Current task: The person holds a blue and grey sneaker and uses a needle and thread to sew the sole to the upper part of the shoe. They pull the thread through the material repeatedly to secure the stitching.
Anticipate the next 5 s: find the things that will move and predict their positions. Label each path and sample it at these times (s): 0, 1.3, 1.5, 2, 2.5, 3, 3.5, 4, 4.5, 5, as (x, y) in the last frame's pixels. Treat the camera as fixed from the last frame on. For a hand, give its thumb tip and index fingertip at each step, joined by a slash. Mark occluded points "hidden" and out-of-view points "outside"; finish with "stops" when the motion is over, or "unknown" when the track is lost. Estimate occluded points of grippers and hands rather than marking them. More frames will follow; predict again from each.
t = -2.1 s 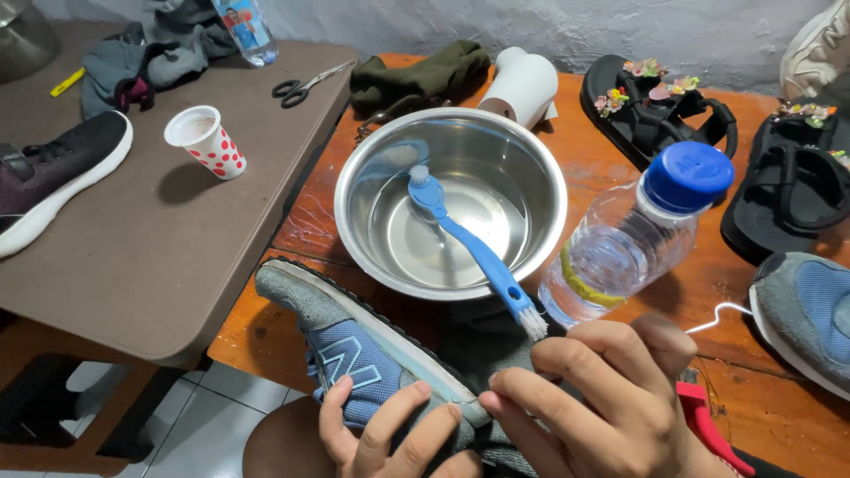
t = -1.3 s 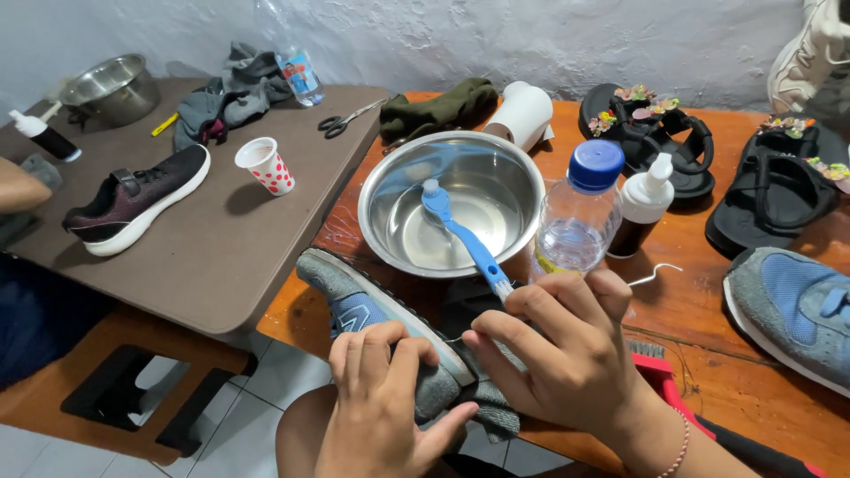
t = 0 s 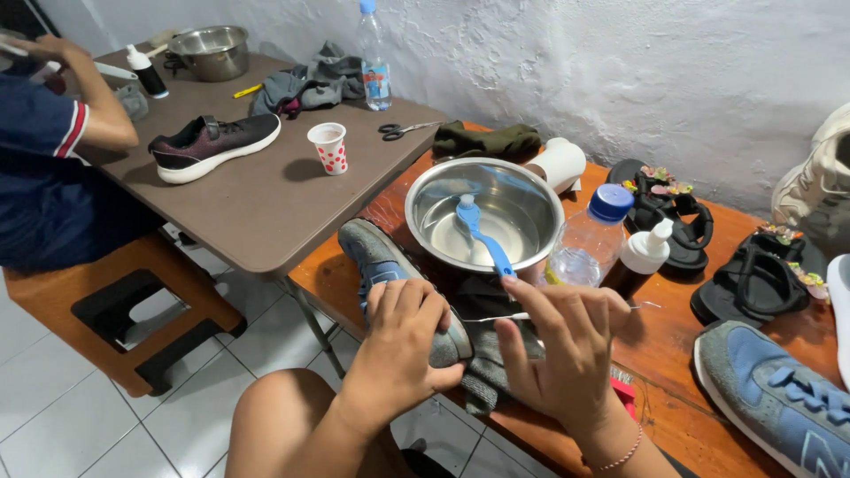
blue and grey sneaker: (398, 292) (396, 278) (393, 267) (396, 268) (396, 268) (397, 267) (396, 267) (397, 266) (397, 271) (395, 257)
thin bent wire needle tool: (551, 313) (527, 306) stops
left hand: (459, 368)/(441, 327) (434, 340)/(428, 299) (430, 304)/(430, 298) (436, 291)/(429, 300) (437, 292)/(427, 301) (435, 291)/(428, 301) (435, 291)/(427, 301) (436, 291)/(426, 300) (437, 298)/(432, 305) (423, 275)/(411, 291)
right hand: (508, 318)/(512, 286) (464, 311)/(476, 316) (467, 318)/(472, 321) (465, 314)/(472, 326) (467, 316)/(470, 329) (468, 312)/(473, 323) stops

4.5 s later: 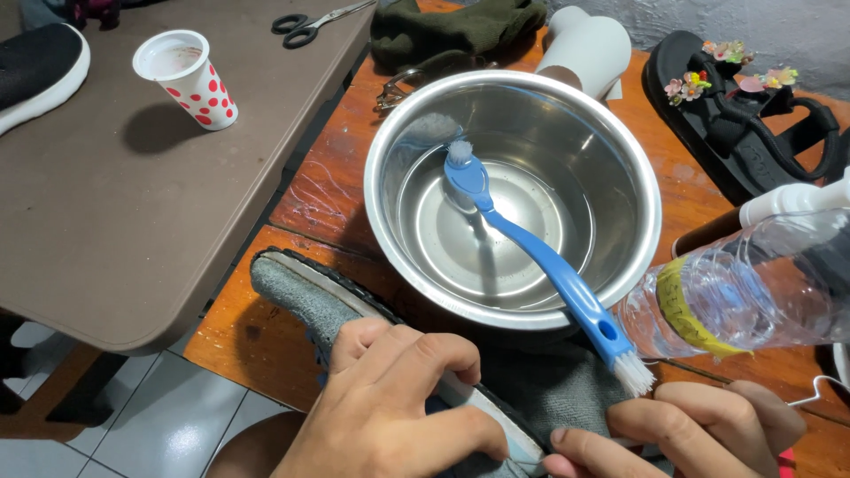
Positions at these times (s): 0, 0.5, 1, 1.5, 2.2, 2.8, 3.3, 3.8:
left hand: (490, 428)/(485, 449) (465, 419)/(448, 458) (475, 427)/(458, 449) (477, 429)/(462, 445) (479, 435)/(465, 446) (481, 440)/(467, 446) stops

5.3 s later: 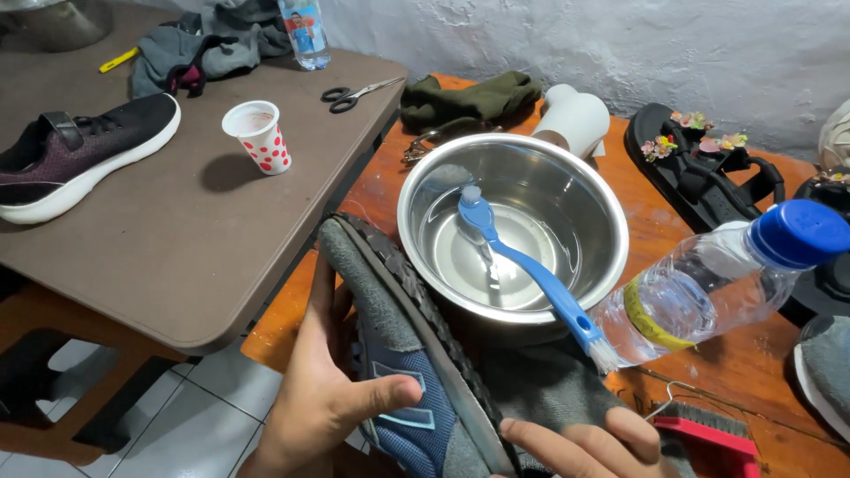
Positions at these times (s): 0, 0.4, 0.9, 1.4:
blue and grey sneaker: (409, 365) (394, 362) (444, 379) (457, 371)
thin bent wire needle tool: (624, 441) (632, 430) (681, 431) (664, 433)
left hand: (406, 387)/(345, 228) (403, 390)/(335, 251) (463, 444)/(395, 253) (474, 414)/(424, 259)
right hand: (499, 449)/(517, 420) (536, 449)/(495, 453) (610, 432)/(569, 455) (592, 440)/(573, 445)

